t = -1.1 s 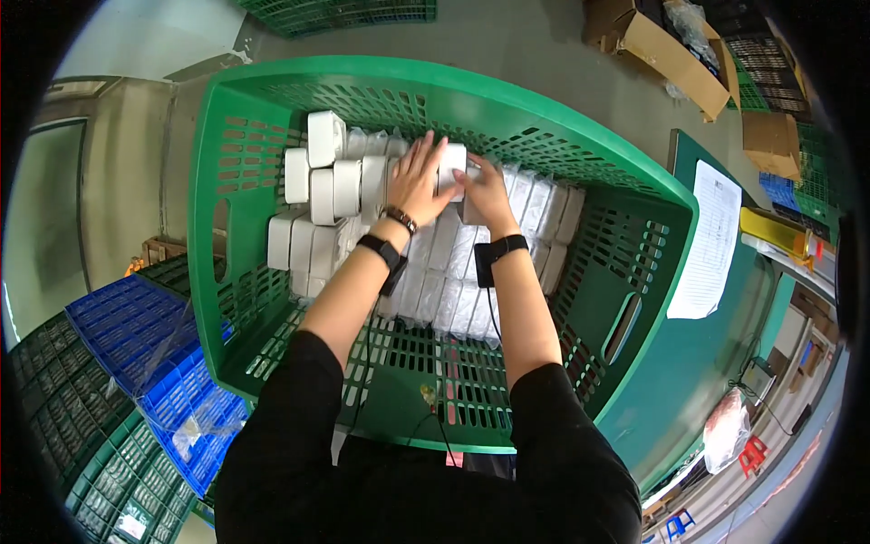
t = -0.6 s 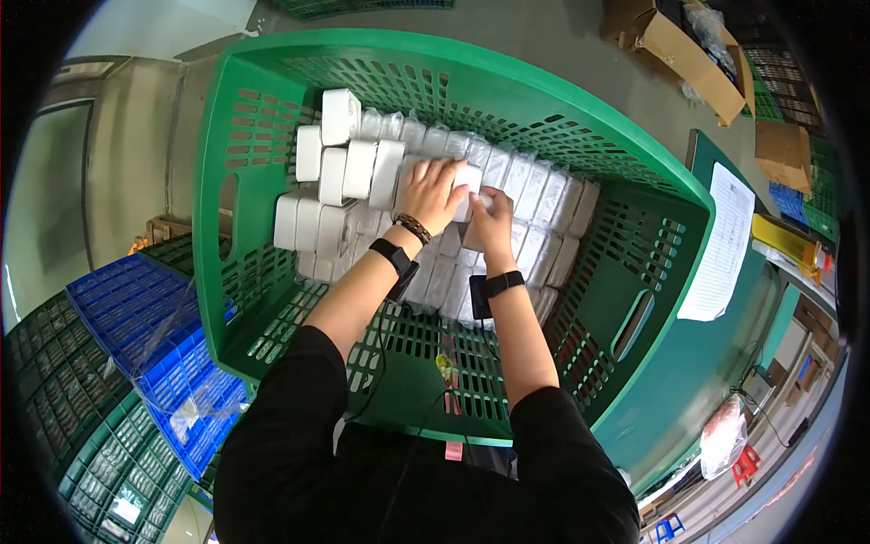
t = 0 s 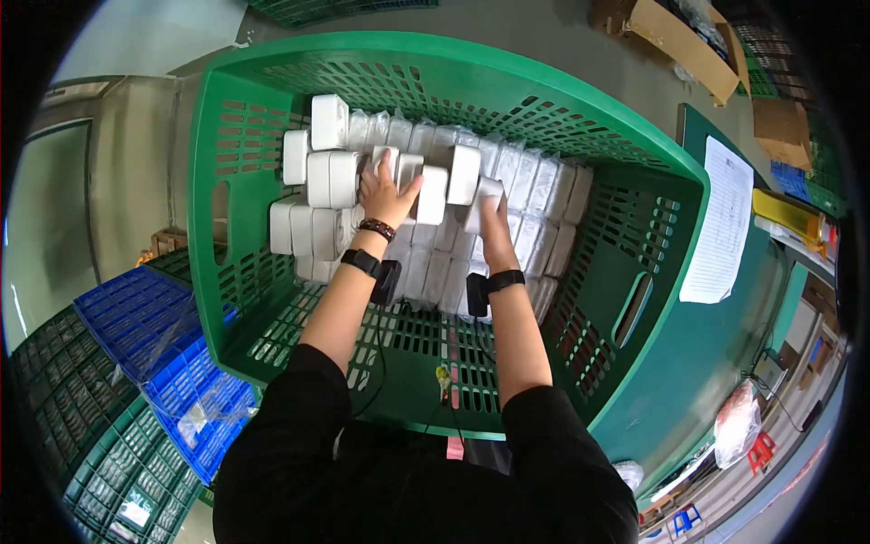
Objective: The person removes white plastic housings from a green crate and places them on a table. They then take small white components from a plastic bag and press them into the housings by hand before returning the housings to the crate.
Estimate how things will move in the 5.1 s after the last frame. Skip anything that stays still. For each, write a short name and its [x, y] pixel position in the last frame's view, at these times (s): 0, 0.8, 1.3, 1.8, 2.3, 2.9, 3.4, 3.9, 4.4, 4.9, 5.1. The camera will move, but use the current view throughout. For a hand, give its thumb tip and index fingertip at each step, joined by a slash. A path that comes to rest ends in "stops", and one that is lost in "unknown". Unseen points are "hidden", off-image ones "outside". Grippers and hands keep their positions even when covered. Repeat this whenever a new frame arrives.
white plastic housing: [385, 166] [380, 175] [389, 176] [674, 432] [653, 459] [693, 417] [689, 409] stops
white plastic housing: [409, 177] [406, 184] [409, 182] [666, 435] [637, 462] [676, 423] stops
white plastic housing: [432, 194] [429, 191] [433, 200] [670, 499] [635, 504] [677, 461] [674, 484] [672, 480] [694, 429] [698, 412] [686, 413]
white plastic housing: [464, 174] [456, 194] [460, 207] [668, 503] [620, 504] [663, 464] [658, 488] [650, 477] [651, 453] [679, 483] [681, 494]
white plastic housing: [484, 203] [481, 191] [492, 207] [691, 540] [621, 525] [662, 487] [657, 511] [637, 496] [636, 481] [640, 469] [636, 476]
left hand: [422, 184]/[386, 150] [416, 182]/[372, 150] [411, 190]/[398, 178] [650, 492]/[680, 449] [646, 493]/[659, 472] [690, 453]/[702, 440] [665, 495]/[675, 486] [650, 495]/[660, 490] [671, 442]/[677, 444] [667, 433]/[684, 429] [658, 432]/[673, 429]
right hand: [488, 195]/[489, 184] [497, 165]/[485, 159] [513, 189]/[496, 178] [693, 521]/[707, 489] [629, 526]/[631, 507] [659, 486]/[663, 472] [654, 500]/[661, 492] [640, 489]/[641, 481] [629, 479]/[639, 475] [633, 469]/[638, 469] [639, 485]/[644, 485]

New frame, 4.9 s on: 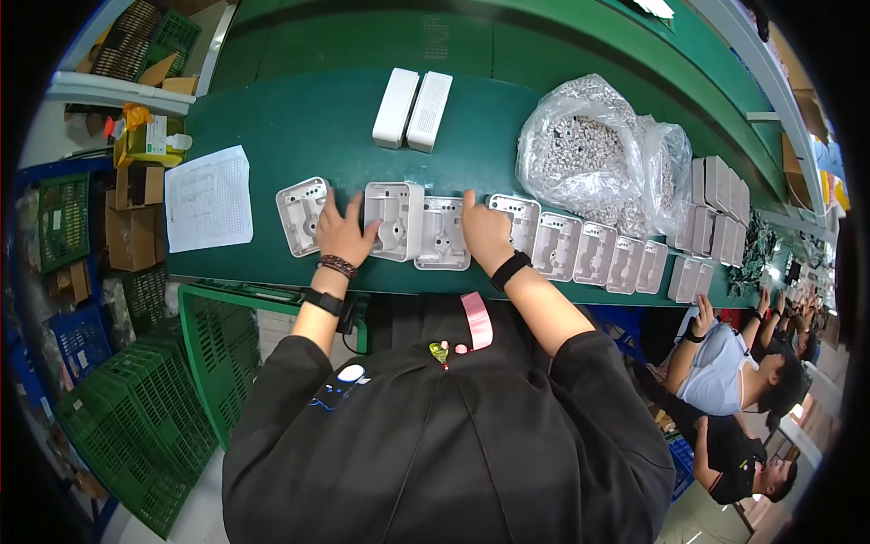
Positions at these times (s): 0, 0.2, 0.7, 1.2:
white plastic housing: [304, 215] [324, 216] [349, 215] hidden
white plastic housing: [394, 220] [402, 222] [486, 154] hidden
white plastic housing: [442, 233] [460, 231] [460, 231] hidden
left hand: [363, 225]/[352, 196] [371, 231]/[369, 199] [387, 196]/[379, 168] [387, 104]/[371, 93]
right hand: [468, 218]/[475, 201] [490, 210]/[494, 196] [543, 196]/[556, 188] [383, 97]/[385, 71]

